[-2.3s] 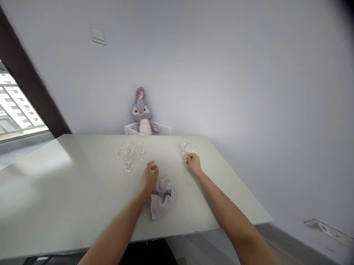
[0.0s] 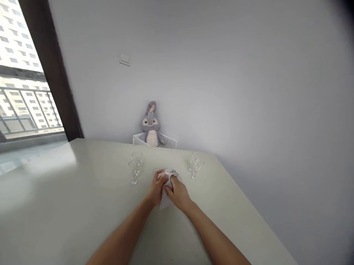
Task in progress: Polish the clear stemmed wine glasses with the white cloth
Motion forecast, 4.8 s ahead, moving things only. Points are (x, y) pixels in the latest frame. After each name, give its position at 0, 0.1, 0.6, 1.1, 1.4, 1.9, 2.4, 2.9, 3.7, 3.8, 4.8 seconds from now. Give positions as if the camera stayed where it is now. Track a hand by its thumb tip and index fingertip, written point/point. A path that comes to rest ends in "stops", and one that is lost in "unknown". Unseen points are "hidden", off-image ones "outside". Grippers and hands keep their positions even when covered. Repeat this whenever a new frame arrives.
white cloth: (168, 188) (169, 185) (170, 188) (173, 190) (172, 187) (172, 187) (172, 186) (180, 190) (180, 177) (179, 175) (173, 189)
clear stemmed wine glass: (168, 177) (166, 178) (166, 182) (168, 181) (169, 181) (168, 181) (169, 180) (174, 181) (177, 176) (177, 174) (168, 185)
left hand: (166, 176)/(166, 172) (170, 179)/(168, 173) (168, 177)/(172, 176) unknown
right hand: (167, 188)/(165, 179) (168, 186)/(167, 182) (170, 190)/(169, 188) (174, 185)/(171, 185) (168, 191)/(168, 188) (170, 192)/(170, 188) (172, 190)/(171, 187) (184, 187)/(180, 183) (190, 167)/(185, 167) (188, 169)/(184, 168) (175, 195)/(170, 186)

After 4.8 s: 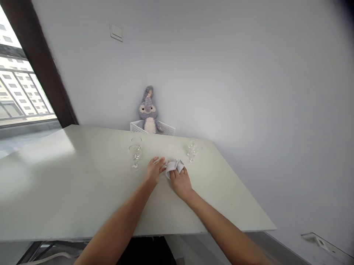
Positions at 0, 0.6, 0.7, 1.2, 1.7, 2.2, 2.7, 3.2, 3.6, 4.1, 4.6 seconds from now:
white cloth: (174, 167) (169, 180) (169, 180) (169, 180) (169, 180) (159, 176) (164, 154) (161, 165) (160, 165) (162, 166) (166, 165)
clear stemmed wine glass: (168, 166) (179, 171) (184, 172) (199, 160) (196, 159) stops
clear stemmed wine glass: (135, 156) (135, 156) (135, 156) (135, 156) (135, 156) (135, 154) (156, 153) (158, 157) (159, 160) (159, 158) (164, 157)
left hand: (164, 157)/(160, 156) (182, 178)/(174, 159) (185, 182)/(179, 161) (172, 167)/(175, 160) (134, 172)/(132, 167) (128, 153)/(135, 155) (156, 153)/(155, 149) (159, 158)/(161, 151) (158, 157)/(162, 156) (160, 159)/(163, 155) (155, 158)/(156, 153)
right hand: (174, 175)/(169, 168) (180, 171)/(180, 166) (185, 168)/(184, 169) (195, 167)/(194, 174) (187, 183)/(185, 184) (163, 177)/(162, 179) (164, 160)/(163, 151) (165, 162)/(162, 162) (160, 168)/(158, 166) (164, 164)/(162, 164) (166, 168)/(162, 165)

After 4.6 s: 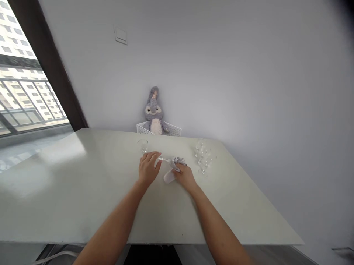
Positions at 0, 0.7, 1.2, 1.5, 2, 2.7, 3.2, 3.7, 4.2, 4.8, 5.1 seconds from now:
white cloth: (174, 169) (173, 169) (166, 167) (172, 164) (167, 164) (173, 164) (171, 165) (165, 175) (165, 175) (165, 175) (160, 174)
clear stemmed wine glass: (171, 160) (171, 164) (168, 167) (172, 166) (166, 155) (166, 159) (153, 154) (181, 177) (212, 175) stops
left hand: (161, 162)/(162, 155) (165, 166)/(164, 165) (164, 168)/(164, 170) (167, 170)/(166, 168) (164, 167)/(165, 169) (164, 169)/(167, 170) (160, 158)/(150, 149) (186, 187)/(177, 164) (157, 202)/(158, 187) (134, 158)/(136, 160) (135, 151)/(141, 152)
right hand: (173, 171)/(170, 168) (181, 164)/(176, 163) (170, 178)/(167, 167) (172, 161)/(176, 164) (170, 162)/(168, 158) (169, 167)/(172, 163) (167, 173)/(167, 166) (176, 185)/(173, 177) (207, 180)/(206, 185) (185, 184)/(185, 188) (162, 174)/(166, 176)

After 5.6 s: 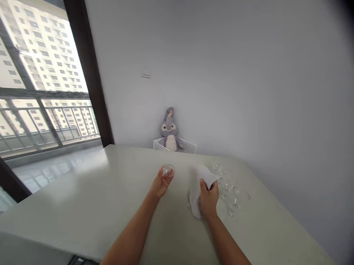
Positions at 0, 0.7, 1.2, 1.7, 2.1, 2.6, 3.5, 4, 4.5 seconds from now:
white cloth: (201, 188) (180, 195) (177, 195) (178, 193) (181, 194) (189, 189) (190, 182) (188, 185) (185, 188)
clear stemmed wine glass: (168, 172) (180, 180) (177, 184) (179, 185) (180, 181) (187, 181) (188, 185) (187, 175) (188, 176)
left hand: (162, 168)/(166, 166) (182, 181)/(183, 173) (177, 175)/(181, 179) (178, 176)/(182, 179) (181, 181)/(183, 174) (179, 183)/(182, 175) (185, 192)/(183, 192) (182, 186)/(185, 182) (180, 178)/(183, 175)
right hand: (202, 180)/(204, 178) (181, 191)/(178, 183) (177, 197)/(175, 192) (178, 194)/(177, 191) (184, 187)/(182, 182) (189, 185)/(189, 184) (190, 184)/(187, 186) unknown

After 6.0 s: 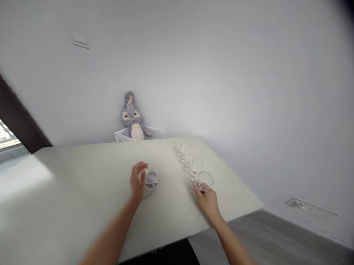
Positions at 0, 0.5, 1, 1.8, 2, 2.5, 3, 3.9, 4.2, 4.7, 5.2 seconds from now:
white cloth: (150, 181) (150, 181) (153, 185) (167, 202) (172, 203) (171, 199) (168, 198) (171, 203) (166, 201) (162, 194) (172, 172)
left hand: (143, 170)/(143, 163) (143, 167)/(142, 163) (147, 175)/(149, 166) (161, 159)/(159, 152) (165, 164)/(162, 158) (155, 194)/(165, 186) (158, 193)/(163, 192) (156, 193)/(164, 189) (157, 177)/(164, 178) (173, 199)/(168, 185) (180, 179)/(178, 168)
right hand: (196, 186)/(195, 186) (198, 184)/(199, 185) (197, 204)/(194, 206) (171, 200)/(167, 195) (187, 202)/(190, 187) (192, 218)/(188, 212) (179, 209)/(175, 209) (186, 204)/(183, 204) (173, 213)/(172, 212) (175, 222)/(169, 220) (232, 199)/(228, 201)

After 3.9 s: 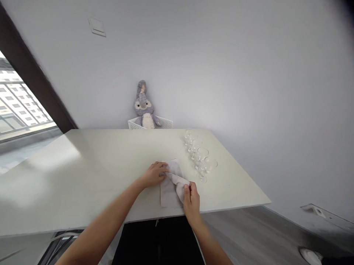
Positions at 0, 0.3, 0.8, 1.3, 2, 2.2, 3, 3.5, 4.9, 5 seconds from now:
white cloth: (173, 184) (169, 181) (166, 176) (177, 159) (152, 141) (131, 141) (70, 165) (156, 155) (146, 193) (156, 194)
left hand: (161, 175)/(168, 173) (163, 161)/(169, 163) (176, 182)/(172, 170) (185, 166)/(183, 157) (159, 143)/(156, 138) (139, 143)/(134, 139) (88, 160)/(78, 159) (165, 159)/(162, 151) (153, 201)/(154, 185) (164, 205)/(166, 186)
right hand: (187, 186)/(184, 187) (174, 192)/(174, 192) (175, 199)/(171, 197) (234, 189)/(229, 190) (225, 189)/(224, 191) (225, 189)/(224, 192) (225, 190)/(225, 192) (225, 191)/(223, 193) (222, 197)/(218, 198) (218, 201)/(215, 203)

